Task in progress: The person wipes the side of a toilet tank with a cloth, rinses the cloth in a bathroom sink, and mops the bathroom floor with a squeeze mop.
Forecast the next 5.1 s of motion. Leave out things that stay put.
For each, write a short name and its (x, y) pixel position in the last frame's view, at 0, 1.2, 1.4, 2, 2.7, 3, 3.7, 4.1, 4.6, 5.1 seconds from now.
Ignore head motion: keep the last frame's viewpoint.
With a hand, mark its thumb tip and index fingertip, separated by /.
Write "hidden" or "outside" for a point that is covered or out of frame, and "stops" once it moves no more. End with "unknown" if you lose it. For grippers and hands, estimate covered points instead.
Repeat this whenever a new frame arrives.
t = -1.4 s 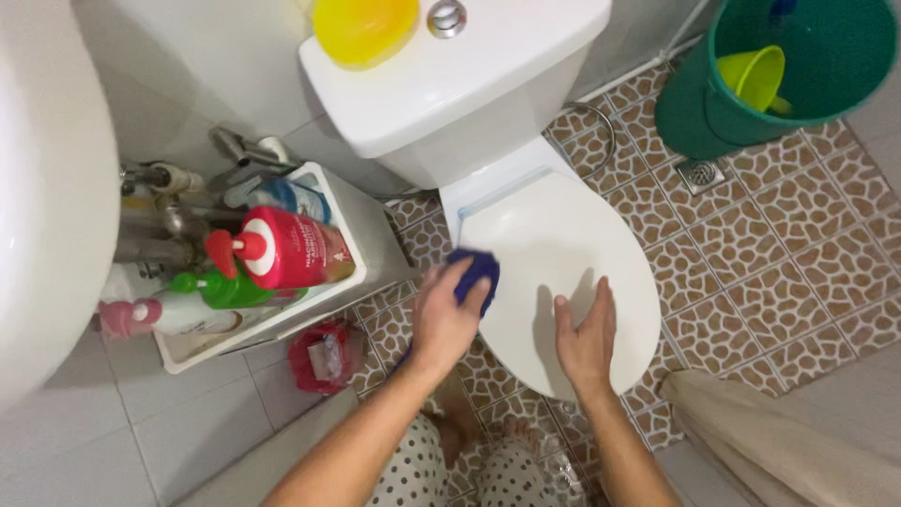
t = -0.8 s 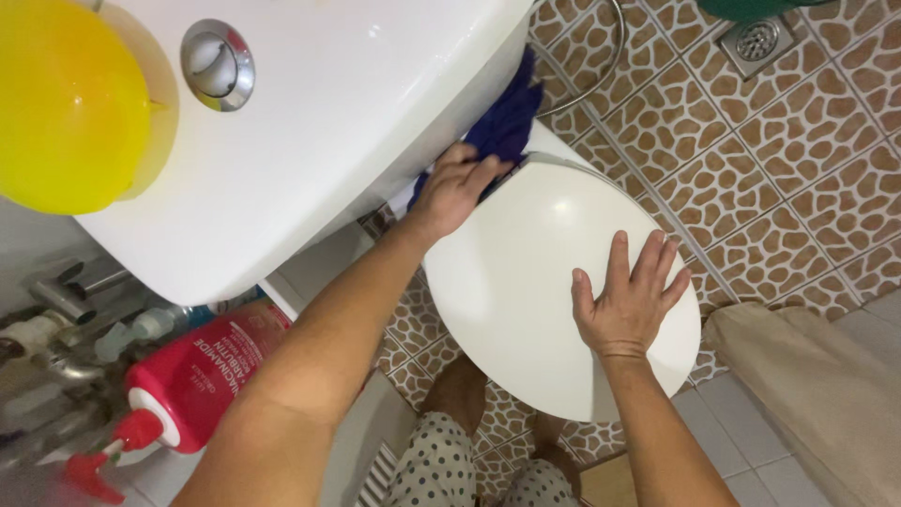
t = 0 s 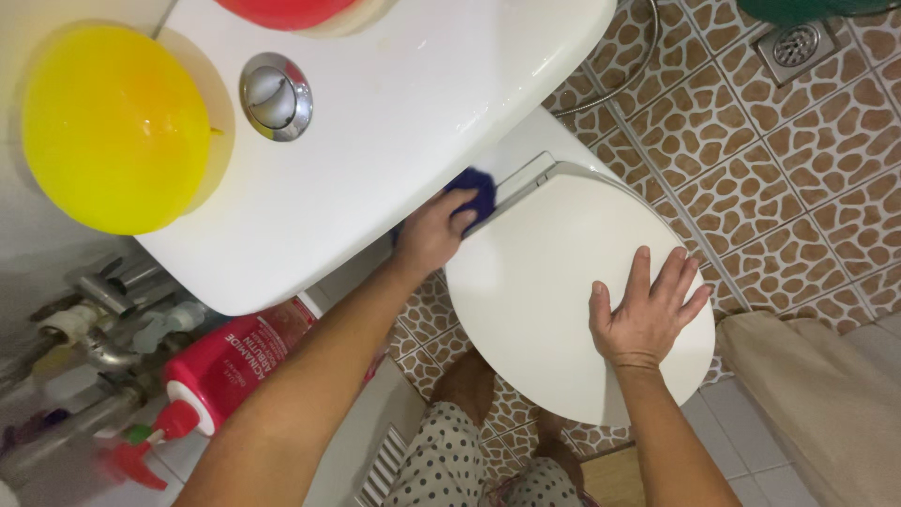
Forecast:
dark blue cloth: (469, 197) (431, 213) (452, 202) (437, 210) (542, 126) (513, 143) (492, 191) (432, 267) (24, 434) outside
left hand: (474, 214)/(474, 191) (441, 237)/(444, 220) (457, 220)/(460, 203) (445, 224)/(436, 205) (552, 149)/(569, 132) (546, 154)/(553, 135) (505, 200)/(504, 178) (441, 245)/(422, 244) outside outside
right hand: (598, 283)/(643, 251) (599, 272)/(643, 235) (598, 269)/(641, 231) (604, 269)/(649, 231) (605, 273)/(650, 234) (607, 275)/(648, 236) (618, 277)/(662, 244) (609, 268)/(654, 233) (159, 393)/(175, 318) outside

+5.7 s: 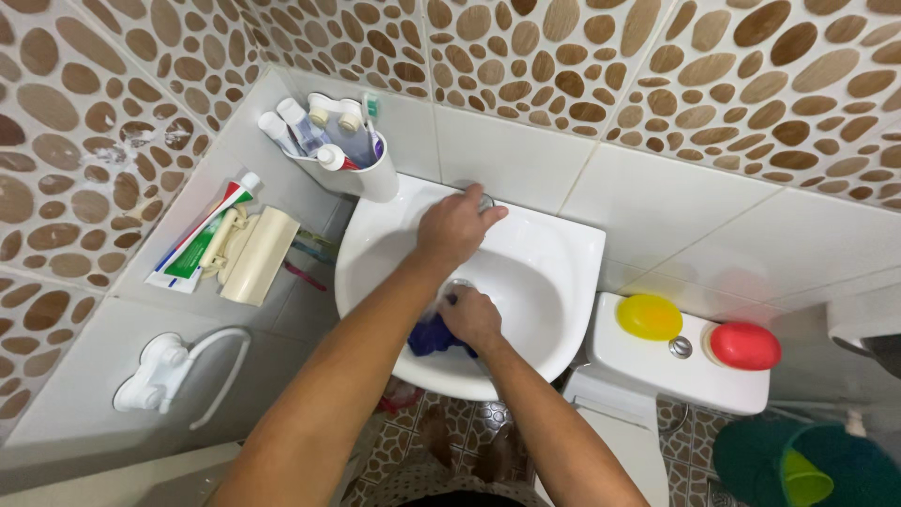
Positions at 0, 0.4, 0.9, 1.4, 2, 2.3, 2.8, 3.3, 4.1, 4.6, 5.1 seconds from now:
dark blue cloth: (434, 335) (438, 279) (442, 308) (449, 302) (460, 298) (458, 298) (440, 272) (461, 285) (461, 283) (497, 251) (535, 219)
chrome faucet knob: (481, 204) (477, 201) (477, 201) (477, 201) (482, 177) (484, 186) (489, 206) stops
left hand: (486, 207)/(470, 206) (431, 286)/(429, 276) (445, 301)/(444, 278) (443, 306)/(443, 292) (441, 309)/(448, 303) (444, 293)/(445, 290) (404, 244)/(409, 245) (455, 310)/(448, 282) (434, 272)/(444, 258) (498, 322)/(491, 310) (573, 238)/(546, 208)
right hand: (439, 303)/(448, 297) (437, 299)/(433, 270) (436, 309)/(445, 265) (473, 295)/(478, 278) (494, 210)/(486, 192) (474, 193)/(494, 186) (428, 308)/(436, 280) (482, 278)/(468, 266) (485, 254)/(464, 267) (469, 281)/(457, 288) (583, 275)/(612, 252)

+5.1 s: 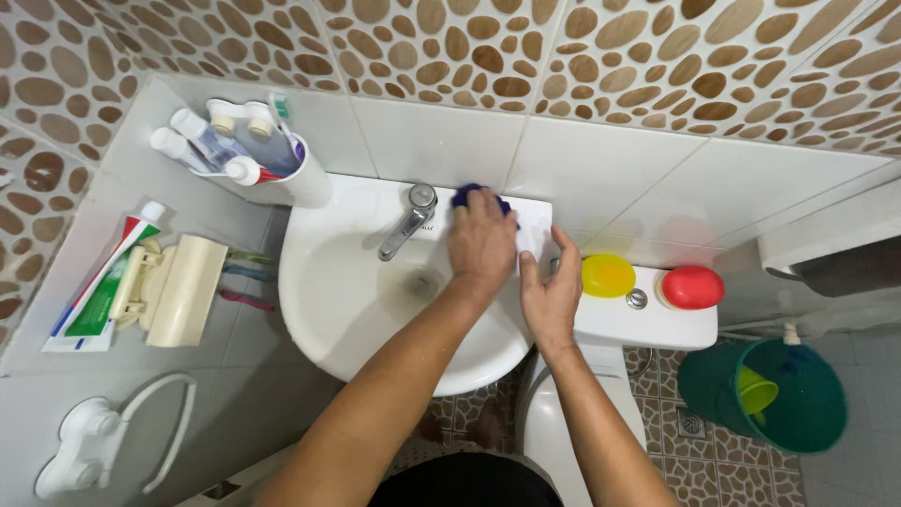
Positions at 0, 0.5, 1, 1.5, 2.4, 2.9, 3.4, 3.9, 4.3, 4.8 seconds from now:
dark blue cloth: (481, 203) (470, 238) (380, 184) (350, 249) (514, 340) (394, 313) (399, 300) (399, 311) (399, 307) (394, 301)
left hand: (520, 218)/(491, 191) (464, 259)/(481, 236) (403, 217)/(396, 185) (339, 236)/(323, 226) (504, 351)/(495, 344) (419, 221)/(435, 190) (434, 214)/(441, 202) (448, 207)/(442, 198) (390, 301)/(395, 274) (375, 287)/(375, 276)
right hand: (531, 255)/(558, 229) (533, 259)/(568, 241) (520, 264)/(558, 242) (517, 271)/(556, 245) (529, 272)/(560, 247) (399, 348)/(403, 290) (392, 293)/(407, 298) (395, 296)/(404, 294) (404, 291)/(403, 282) (413, 293)/(418, 260)

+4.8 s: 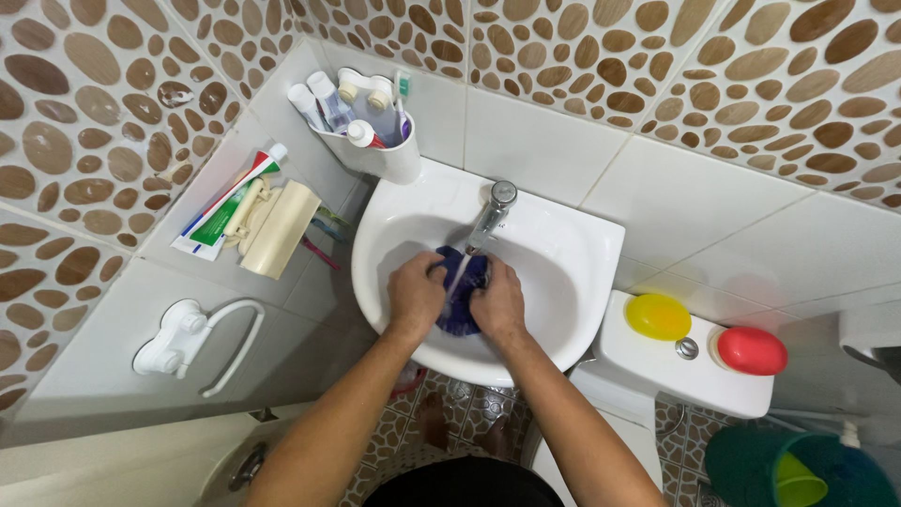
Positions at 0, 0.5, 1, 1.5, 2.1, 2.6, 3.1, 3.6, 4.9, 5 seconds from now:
dark blue cloth: (459, 292) (464, 296) (462, 290) (461, 258) (502, 268) (494, 266) (498, 263) (494, 281) (611, 261) (586, 326)
left hand: (447, 275)/(447, 264) (452, 274)/(450, 263) (459, 241)/(460, 231) (422, 196)/(422, 181) (492, 303)/(479, 272) (472, 288)/(467, 254) (482, 258)/(495, 242) (527, 321)/(522, 316) (613, 299)/(617, 283) (584, 364)/(593, 345)
right hand: (477, 287)/(486, 257) (500, 221)/(474, 178) (486, 199)/(501, 179) (479, 290)/(477, 256) (497, 268)/(513, 249) (518, 239)/(500, 248) (506, 229)/(494, 234) (461, 261)/(473, 269) (628, 272)/(646, 257) (619, 272)/(629, 256)

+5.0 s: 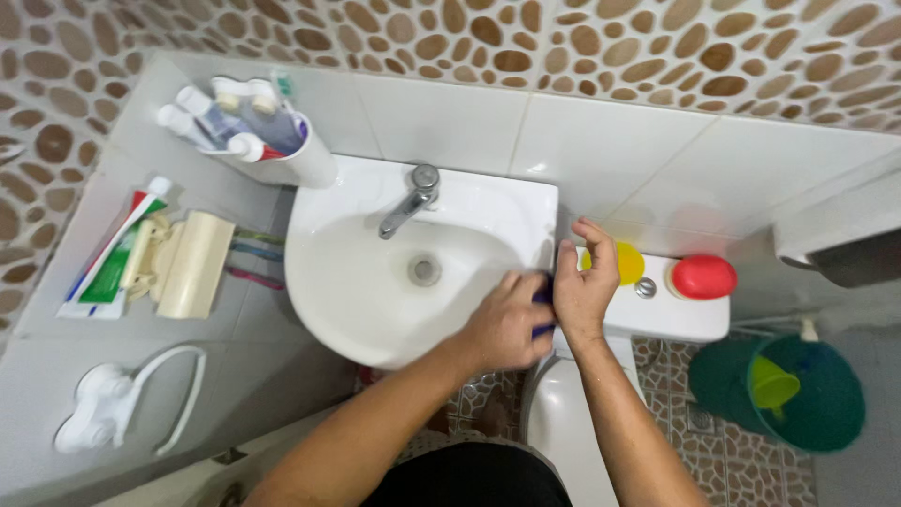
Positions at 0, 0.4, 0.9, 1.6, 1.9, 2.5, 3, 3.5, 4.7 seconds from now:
dark blue cloth: (542, 303) (382, 269) (469, 273) (340, 216) (367, 205) (401, 220) (382, 211) (401, 266) (477, 258)
left hand: (545, 340)/(551, 320) (377, 281)/(375, 267) (474, 270)/(459, 249) (346, 235)/(339, 212) (372, 211)/(366, 192) (413, 199)/(398, 152) (389, 208)/(358, 158) (398, 244)/(406, 225) (471, 245)/(455, 234)
right hand: (567, 243)/(575, 225) (460, 313)/(464, 293) (478, 302)/(475, 294) (475, 292)/(482, 279) (470, 292)/(478, 280) (467, 291)/(475, 278) (467, 292)/(477, 278) (465, 298)/(476, 280) (503, 286)/(502, 270)

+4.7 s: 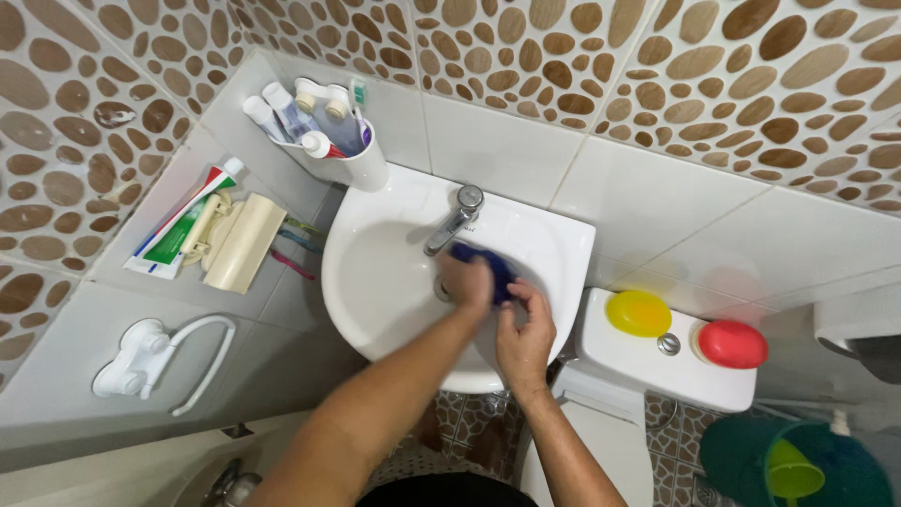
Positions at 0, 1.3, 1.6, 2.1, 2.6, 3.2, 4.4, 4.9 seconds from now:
dark blue cloth: (489, 272) (441, 280) (462, 363) (538, 327) (449, 320) (458, 290) (440, 277) (446, 291)
left hand: (484, 259)/(469, 245) (474, 276)/(444, 260) (492, 364)/(490, 343) (555, 369)/(566, 357) (457, 293)/(438, 278) (427, 265)/(453, 265) (503, 348)/(492, 345) (519, 343)/(514, 339)
right hand: (513, 305)/(514, 289) (505, 306)/(518, 285) (541, 315)/(555, 299) (566, 344)/(589, 330) (470, 286)/(450, 292) (451, 279)/(489, 253) (441, 304)/(452, 300) (452, 310)/(453, 308)

